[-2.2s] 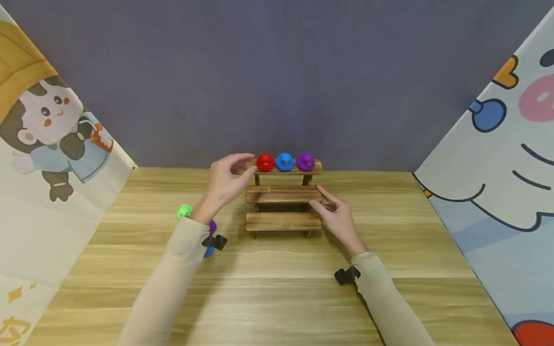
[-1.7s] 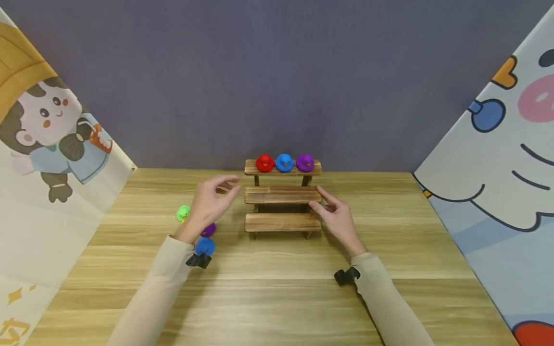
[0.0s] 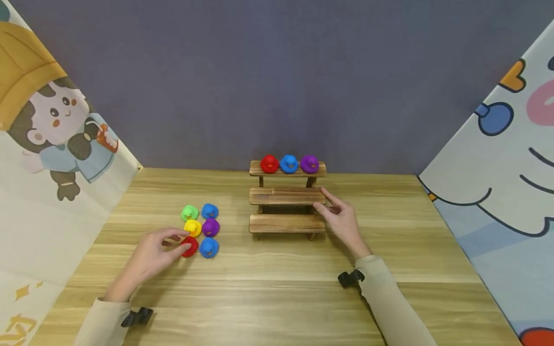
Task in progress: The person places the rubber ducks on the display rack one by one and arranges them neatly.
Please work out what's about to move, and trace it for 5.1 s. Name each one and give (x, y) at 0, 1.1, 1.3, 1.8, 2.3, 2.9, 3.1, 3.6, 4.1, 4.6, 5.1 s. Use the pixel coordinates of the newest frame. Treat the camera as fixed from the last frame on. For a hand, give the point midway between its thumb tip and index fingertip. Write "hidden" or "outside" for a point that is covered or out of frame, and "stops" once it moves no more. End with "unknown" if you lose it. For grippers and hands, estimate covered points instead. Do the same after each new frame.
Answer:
red rubber duck: (189, 247) (187, 246) (188, 245) (191, 240) (201, 233) (212, 226) (215, 224) (224, 221) (234, 215) (245, 210) (267, 202)
left hand: (189, 243) (187, 249) (187, 248) (191, 244) (198, 236) (211, 230) (214, 227) (224, 224) (234, 216) (247, 211) (269, 202)

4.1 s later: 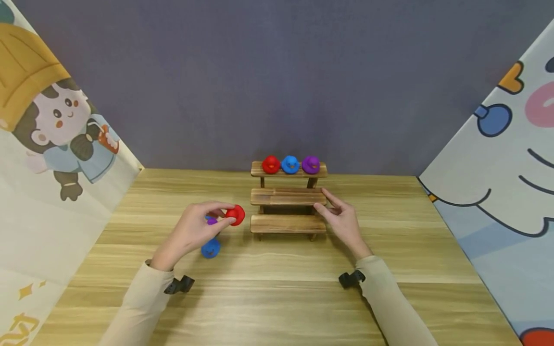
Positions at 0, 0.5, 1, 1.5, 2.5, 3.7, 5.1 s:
red rubber duck: (235, 215) (247, 210) (269, 202) (285, 197) (303, 194) (309, 194) (309, 193)
left hand: (236, 216) (248, 212) (270, 203) (289, 196) (309, 189) (314, 188) (238, 201)

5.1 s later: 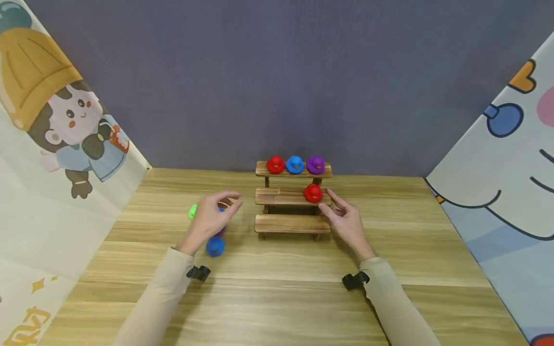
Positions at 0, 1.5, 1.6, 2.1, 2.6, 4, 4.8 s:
yellow rubber duck: hidden (200, 227) (200, 227) (200, 228) (199, 225) (228, 210) (248, 202)
left hand: (242, 200) (199, 227) (199, 228) (198, 227) (198, 223) (229, 209) (250, 202)

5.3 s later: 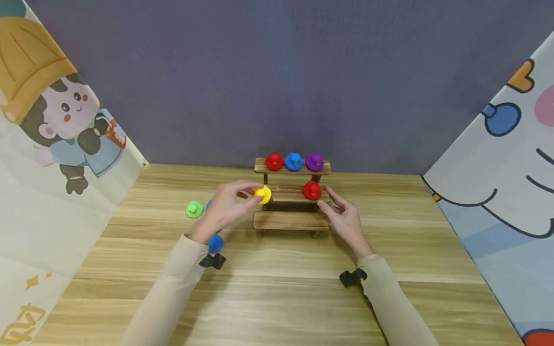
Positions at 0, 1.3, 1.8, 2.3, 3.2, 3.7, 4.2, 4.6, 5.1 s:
yellow rubber duck: (262, 194) (292, 189) stops
left hand: (264, 194) (296, 186) (298, 187) (292, 186) (226, 193) (204, 194) (194, 203) stops

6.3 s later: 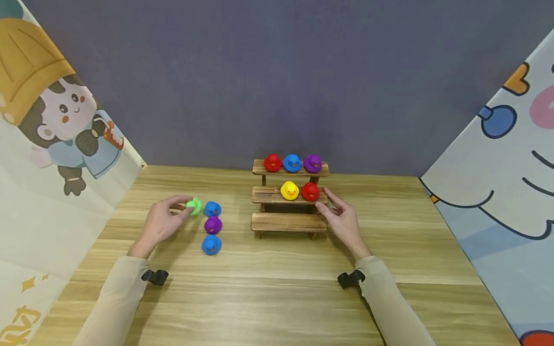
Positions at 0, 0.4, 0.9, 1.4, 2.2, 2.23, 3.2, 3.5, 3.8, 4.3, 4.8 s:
green rubber duck: (193, 206) (200, 204) (209, 203) (218, 202) (239, 198) (240, 198) (268, 191) stops
left hand: (192, 204) (198, 203) (208, 202) (218, 201) (239, 197) (240, 197) (271, 189) (273, 187) (274, 188) (270, 186) (246, 196)

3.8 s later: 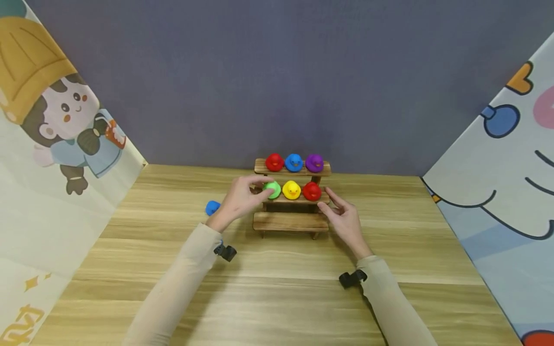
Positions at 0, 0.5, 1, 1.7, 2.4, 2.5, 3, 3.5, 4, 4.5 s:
blue rubber duck: (215, 244) (215, 244) (215, 244) (215, 244) (214, 244) (214, 244) (214, 244) (216, 241) (222, 235) (230, 229)
left hand: (276, 187) (272, 185) (248, 195) (225, 226) (215, 244) (215, 245) (215, 246) (215, 240) (221, 236) (230, 230)

